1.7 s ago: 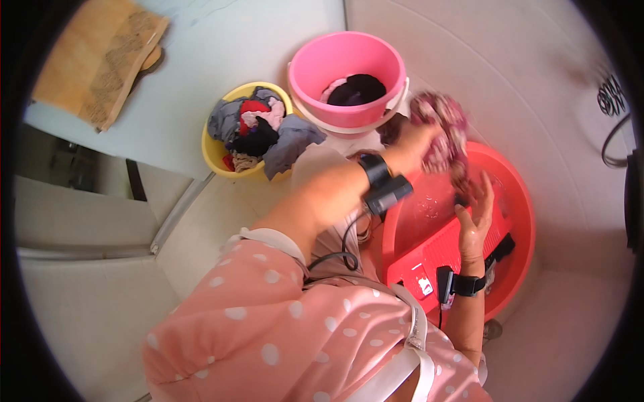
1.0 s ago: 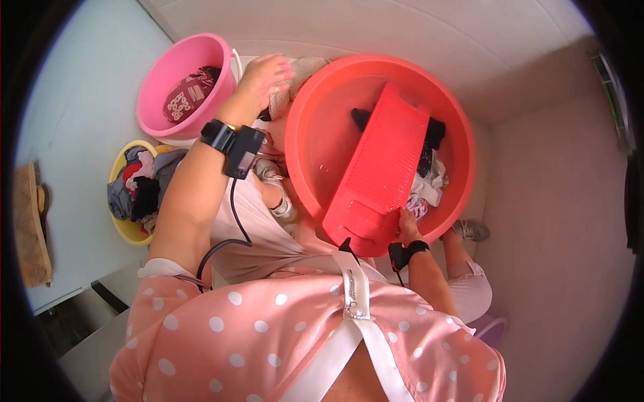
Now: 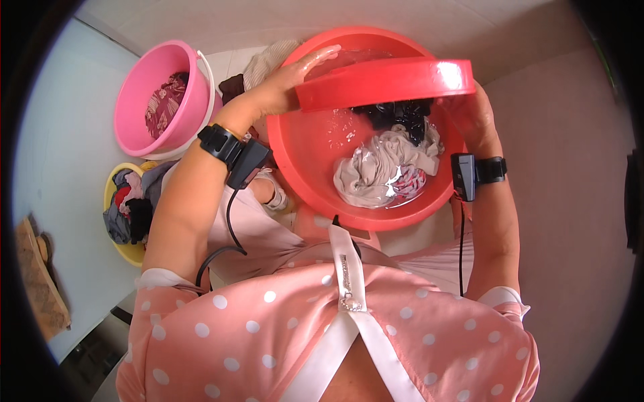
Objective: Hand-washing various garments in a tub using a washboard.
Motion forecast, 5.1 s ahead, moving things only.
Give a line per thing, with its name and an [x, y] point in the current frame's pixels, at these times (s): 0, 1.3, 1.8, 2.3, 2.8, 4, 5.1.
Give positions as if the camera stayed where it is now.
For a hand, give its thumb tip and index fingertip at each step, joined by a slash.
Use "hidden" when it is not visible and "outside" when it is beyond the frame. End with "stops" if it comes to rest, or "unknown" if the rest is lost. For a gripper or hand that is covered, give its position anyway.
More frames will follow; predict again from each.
red plastic washboard: [384, 82] [339, 20] [346, 18] [345, 19] [332, 22] [360, 150] [369, 141]
black garment with white stripe: [401, 116] [375, 114] [369, 104] [387, 114] [362, 129] [435, 164] [379, 158]
left hand: [326, 105]/[340, 53] [296, 41]/[290, 32] [299, 40]/[292, 37] [302, 35]/[292, 29] [298, 36]/[286, 25] [316, 184]/[334, 176] [334, 161]/[331, 150]
right hand: [460, 73]/[446, 71] [338, 144]/[348, 132] [394, 82]/[389, 81] [436, 112]/[431, 111] [379, 131]/[393, 125] [466, 157]/[466, 153] [415, 165]/[413, 154]

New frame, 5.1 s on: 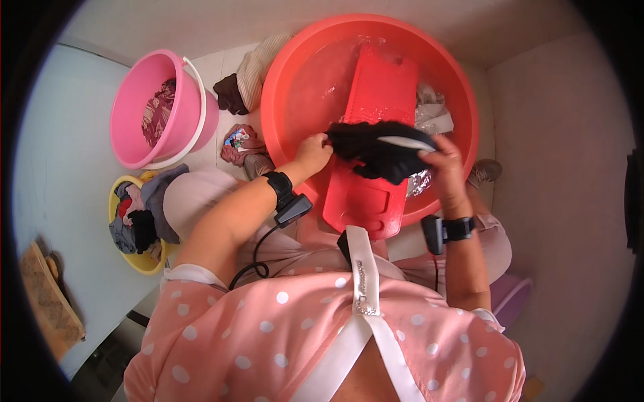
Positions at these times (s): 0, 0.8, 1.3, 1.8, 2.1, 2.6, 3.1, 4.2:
black garment with white stripe: [382, 149] [360, 172] [366, 159] [360, 174] [361, 164] [353, 194] [374, 163] [156, 101]
left hand: [334, 155]/[331, 144] [362, 187]/[373, 164] [378, 128]/[373, 111] [371, 154]/[374, 140] [375, 150]/[377, 131] [366, 173]/[367, 159] [383, 167]/[376, 127] [280, 99]/[269, 98]
right hand: [421, 156]/[417, 143] [378, 178]/[379, 162] [389, 141]/[395, 129] [382, 156]/[384, 148] [383, 152]/[387, 135] [376, 171]/[378, 164] [381, 140]/[388, 125] outside

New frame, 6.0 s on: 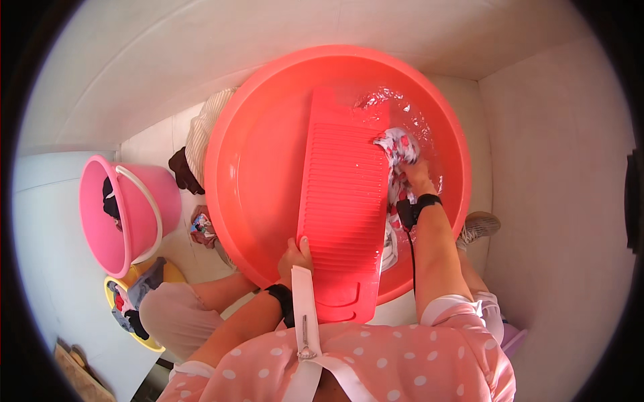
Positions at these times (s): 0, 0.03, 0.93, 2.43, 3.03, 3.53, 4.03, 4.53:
white garment with red print: [399, 156] [405, 157] [409, 268] [339, 220] [334, 237] [332, 253] [333, 238] [248, 221]
left hand: [303, 240]/[295, 247] [305, 239]/[297, 246] [298, 230]/[291, 231] [332, 203]/[331, 191] [334, 221]/[333, 212] [326, 279]/[329, 264] [334, 227]/[326, 217] [248, 257]/[233, 232]
right hand: [403, 163]/[410, 159] [405, 167]/[410, 164] [484, 236]/[474, 203] [344, 223]/[349, 210] [340, 225]/[344, 215] [333, 277]/[332, 265] [337, 225]/[342, 214] [243, 278]/[233, 239]

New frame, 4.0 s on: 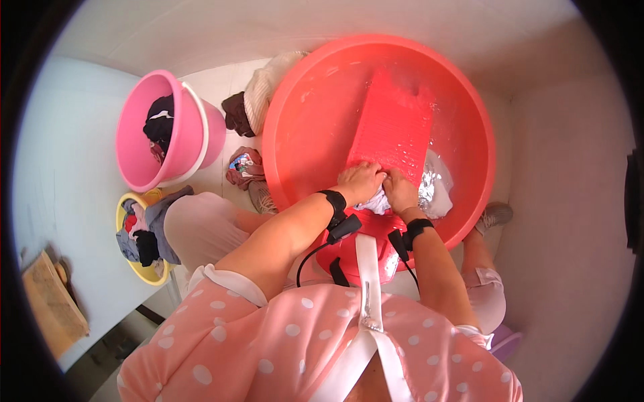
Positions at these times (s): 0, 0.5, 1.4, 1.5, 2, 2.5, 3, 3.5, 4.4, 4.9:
white garment with red print: [375, 197] [322, 146] [162, 128] stops
light beige garment: [436, 186] [436, 186] [437, 183] [433, 181] [443, 177] [507, 132] [445, 132] [421, 126] [440, 146] [451, 161]
left hand: [382, 184]/[375, 175] [315, 174]/[306, 151] [287, 108]/[283, 96] [294, 106]/[290, 95] [311, 106]/[310, 96] [320, 109]/[319, 98] [323, 125]/[322, 113] [310, 143]/[311, 130] [318, 140]/[318, 127] [323, 141]/[323, 126]
right hand: [384, 184]/[389, 177] [321, 175]/[328, 135] [423, 203]/[444, 194] [415, 205]/[429, 201] [479, 165]/[476, 166] [614, 115]/[609, 108] [454, 98]/[450, 94] [437, 152]/[456, 148] [461, 168]/[463, 163] [491, 187]/[494, 173]

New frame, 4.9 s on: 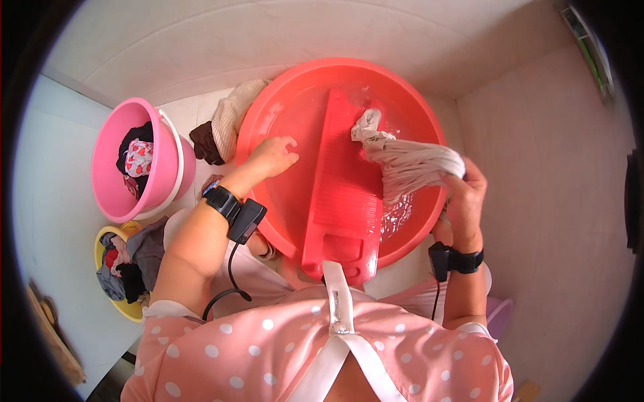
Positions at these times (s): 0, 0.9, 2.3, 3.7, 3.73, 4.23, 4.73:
light beige garment: [408, 161] [360, 179] [338, 192] [340, 208] [340, 212] [335, 228] [348, 209]
left hand: [294, 159]/[292, 147] [296, 168]/[292, 159] [354, 174]/[357, 160] [346, 203]/[343, 181] [344, 213]/[342, 190] [338, 218]/[334, 211] [350, 218]/[344, 183]
right hand: [442, 174]/[443, 163] [413, 189]/[408, 179] [362, 175]/[372, 163] [352, 211]/[355, 196] [349, 220]/[353, 205] [343, 211]/[348, 210] [353, 188]/[359, 193]

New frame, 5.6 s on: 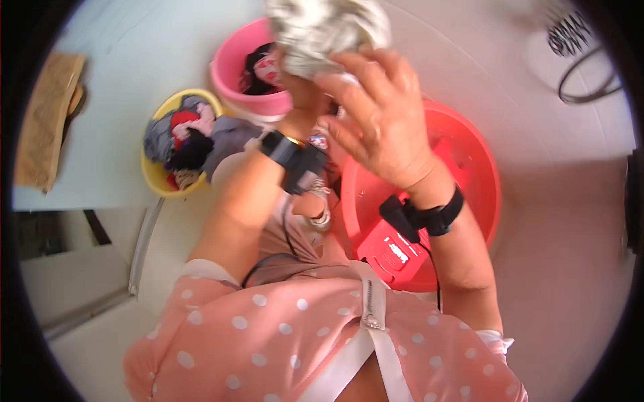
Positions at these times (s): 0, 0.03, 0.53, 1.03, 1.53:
light beige garment: [327, 32] [310, 30] [253, 67] stops
left hand: [324, 61]/[310, 55] [309, 54]/[297, 50] [346, 52]/[336, 45] [397, 71]/[393, 71] [379, 74]/[380, 74]
right hand: [335, 117]/[328, 80] [351, 129]/[349, 98] [420, 240]/[426, 241] [439, 188]/[440, 189] [437, 163]/[439, 161]

